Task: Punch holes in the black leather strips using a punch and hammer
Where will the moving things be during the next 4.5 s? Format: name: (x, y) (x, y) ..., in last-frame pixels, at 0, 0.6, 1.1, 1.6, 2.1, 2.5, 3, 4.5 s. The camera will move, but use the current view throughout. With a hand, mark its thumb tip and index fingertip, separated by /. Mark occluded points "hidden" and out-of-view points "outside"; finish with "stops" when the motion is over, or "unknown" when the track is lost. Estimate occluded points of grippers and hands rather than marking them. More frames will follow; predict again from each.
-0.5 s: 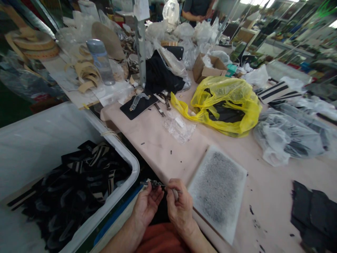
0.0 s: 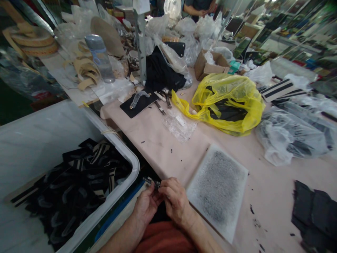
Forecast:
thin metal pick: hidden hidden hidden hidden hidden (169, 189) hidden (183, 166)
right hand: (166, 194)/(159, 195) (168, 188)/(162, 191) (168, 189)/(164, 191) (168, 189)/(163, 190) (167, 190)/(163, 192) (176, 189)/(173, 191) (167, 190)/(163, 191) (149, 167)/(150, 168)

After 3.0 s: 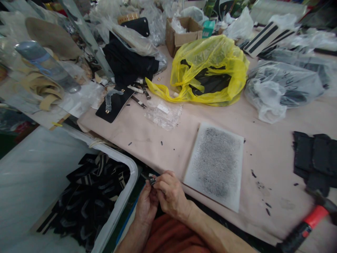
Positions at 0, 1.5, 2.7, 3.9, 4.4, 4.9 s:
metal hole punch: (151, 180) (147, 179) outside outside outside outside
left hand: (151, 181)/(154, 178) (144, 185)/(150, 185) unknown
right hand: (160, 187)/(155, 190) (138, 169)/(140, 170) outside outside outside outside

